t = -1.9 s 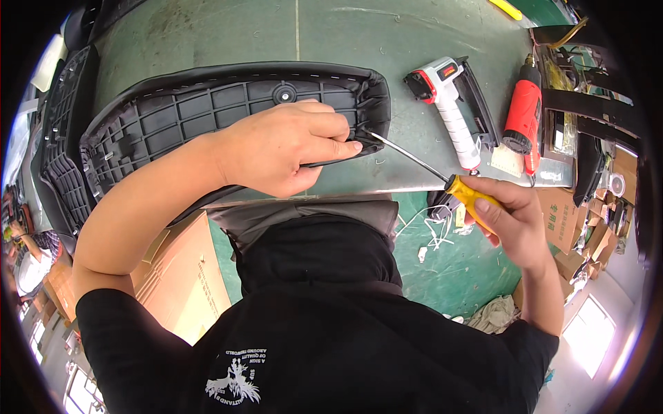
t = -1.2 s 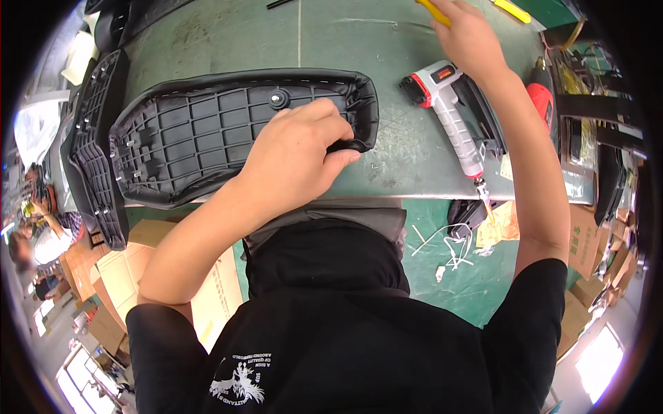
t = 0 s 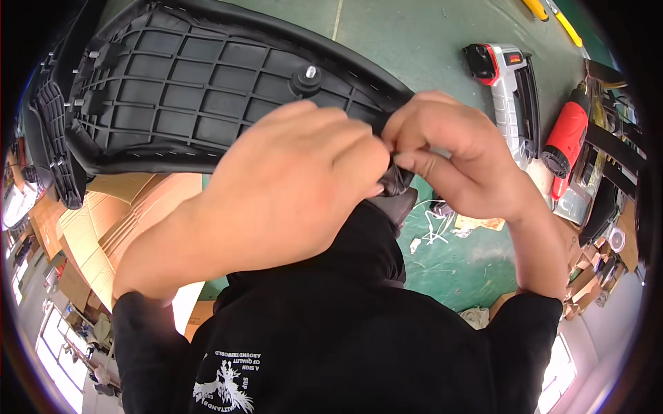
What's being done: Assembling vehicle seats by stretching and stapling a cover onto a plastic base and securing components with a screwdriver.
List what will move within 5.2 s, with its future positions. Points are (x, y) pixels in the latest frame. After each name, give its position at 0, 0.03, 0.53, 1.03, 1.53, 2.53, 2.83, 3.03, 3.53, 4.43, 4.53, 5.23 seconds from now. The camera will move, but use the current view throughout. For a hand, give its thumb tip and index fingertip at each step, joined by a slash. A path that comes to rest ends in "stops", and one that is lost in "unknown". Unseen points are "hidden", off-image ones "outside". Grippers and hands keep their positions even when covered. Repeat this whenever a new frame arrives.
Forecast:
black seat with ribbed plastic base: (223, 95) (226, 96) (237, 109) (222, 117) (206, 68) (227, 111) (218, 88) (229, 84) (229, 111) (229, 114) (223, 114) (232, 112)
left hand: (359, 191)/(357, 176) (362, 196)/(359, 173) (342, 224)/(340, 186) (345, 201)/(332, 190) (350, 157)/(354, 130) (313, 199)/(323, 183) (344, 190)/(347, 160) (354, 187)/(347, 162) (355, 170)/(342, 160) (344, 181)/(364, 171) (343, 180)/(369, 172) (345, 186)/(358, 172)
right hand: (395, 166)/(408, 164) (405, 146)/(416, 146) (420, 193)/(400, 181) (389, 200)/(373, 185) (392, 152)/(400, 141) (379, 171)/(386, 172) (382, 172)/(392, 165) (386, 173)/(395, 161) (372, 164)/(379, 167) (370, 154)/(370, 137) (376, 160)/(376, 144) (390, 198)/(391, 186)

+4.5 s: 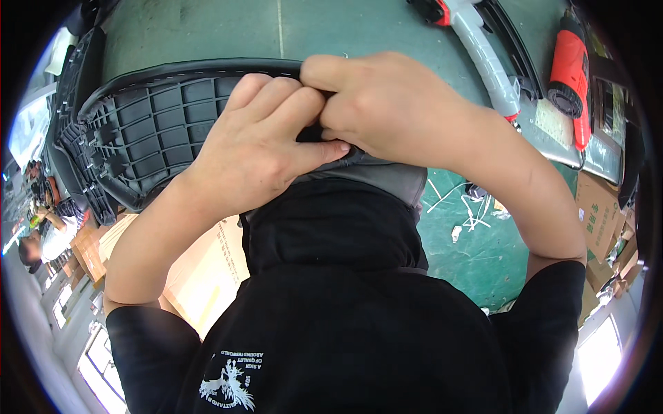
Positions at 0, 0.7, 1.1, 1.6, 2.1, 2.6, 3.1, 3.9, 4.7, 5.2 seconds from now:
black seat with ribbed plastic base: (192, 122) (212, 120) (205, 120) (208, 123) (191, 134) (186, 143) (188, 138) (184, 140) (187, 146) (184, 136)
grey and red pneumatic staple gun: (481, 50) (481, 50) (481, 50) (481, 50) (523, 102) (443, 175) (434, 179) (379, 139) (366, 181) (361, 182)
left hand: (314, 157)/(337, 143) (319, 163)/(329, 146) (317, 158)/(330, 146) (312, 160)/(330, 142) (325, 154)/(317, 149) (336, 151)/(332, 151) (330, 149)/(329, 147) (328, 142)/(329, 140) (327, 143)/(324, 140) (321, 144)/(321, 142)
right hand: (344, 131)/(340, 115) (375, 169)/(365, 154) (376, 166)/(367, 157) (475, 58)/(478, 15) (514, 143)/(508, 118) (449, 217)/(453, 211) (451, 228)/(451, 197) (449, 195)/(449, 165) (402, 230)/(394, 203) (394, 226)/(399, 208)

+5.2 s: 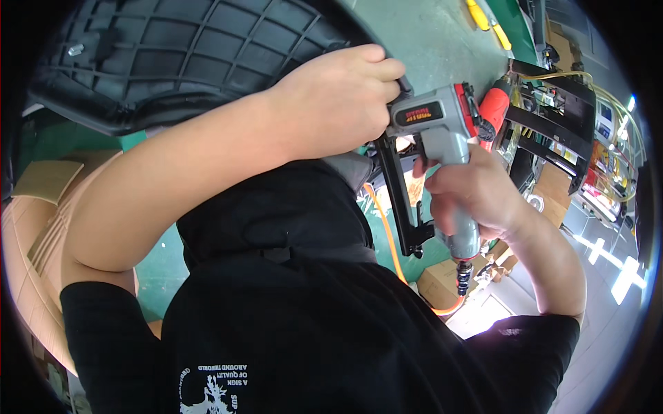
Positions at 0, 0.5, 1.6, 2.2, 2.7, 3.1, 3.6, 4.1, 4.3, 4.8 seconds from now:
black seat with ribbed plastic base: (218, 52) (234, 12) outside outside outside outside outside outside outside outside
yellow-handled screwdriver: (472, 6) (472, 6) (472, 6) (472, 6) (472, 6) (472, 6) outside (471, 3) (463, 1) (536, 79)
grey and red pneumatic staple gun: (440, 153) (475, 152) (453, 79) (462, 74) (457, 91) stops
left hand: (355, 120)/(351, 118) (381, 74)/(409, 57) outside outside outside outside outside outside outside outside
right hand: (431, 187)/(421, 178) (460, 158)/(456, 153) (434, 99)/(417, 85) (443, 96)/(428, 81) (436, 109)/(454, 92) (465, 32)/(470, 25) (463, 10)/outside (453, 7)/(451, 6) (447, 4)/(443, 3) (485, 75)/(489, 61)

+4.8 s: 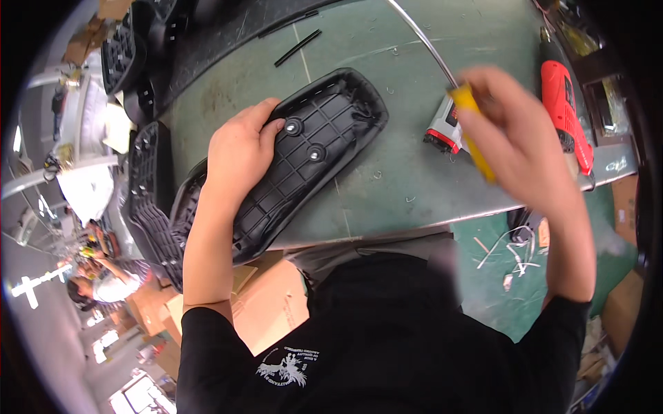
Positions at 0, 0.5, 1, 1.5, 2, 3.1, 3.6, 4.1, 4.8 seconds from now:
black seat with ribbed plastic base: (282, 166) (293, 186) (299, 176) (221, 219) (278, 188) (284, 192) stops
yellow-handled screwdriver: (456, 91) (430, 228) (410, 212) (412, 192) (421, 180) (409, 192) (405, 190) (407, 180) (408, 171)
left hand: (273, 123)/(275, 103) (275, 161)/(263, 141) (268, 181)/(261, 158) (263, 168)/(261, 150) (260, 139)/(255, 142) (264, 142)/(258, 135) (263, 143)/(258, 136) (252, 155)/(252, 156) (254, 151)/(254, 154)
right hand: (465, 110)/(459, 83) (453, 277)/(454, 225) (450, 246)/(438, 207) (469, 234)/(446, 188) (471, 213)/(444, 182) (465, 222)/(440, 185) (463, 222)/(440, 183) (467, 213)/(438, 183) (470, 194)/(439, 168)

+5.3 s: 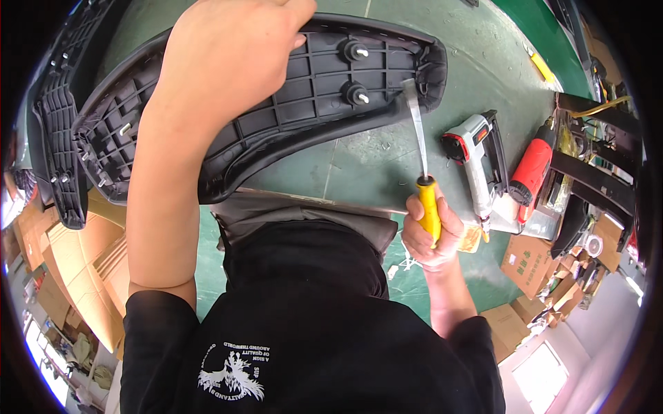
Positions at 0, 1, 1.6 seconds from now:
black seat with ribbed plastic base: (271, 109) (291, 131) (250, 99)
yellow-handled screwdriver: (425, 174) (511, 87) (535, 80)
left hand: (294, 39)/(284, 34) (300, 75)/(323, 51) (363, 163)/(380, 152)
right hand: (448, 202)/(418, 174) (506, 117)/(511, 96) (398, 175)/(400, 160)

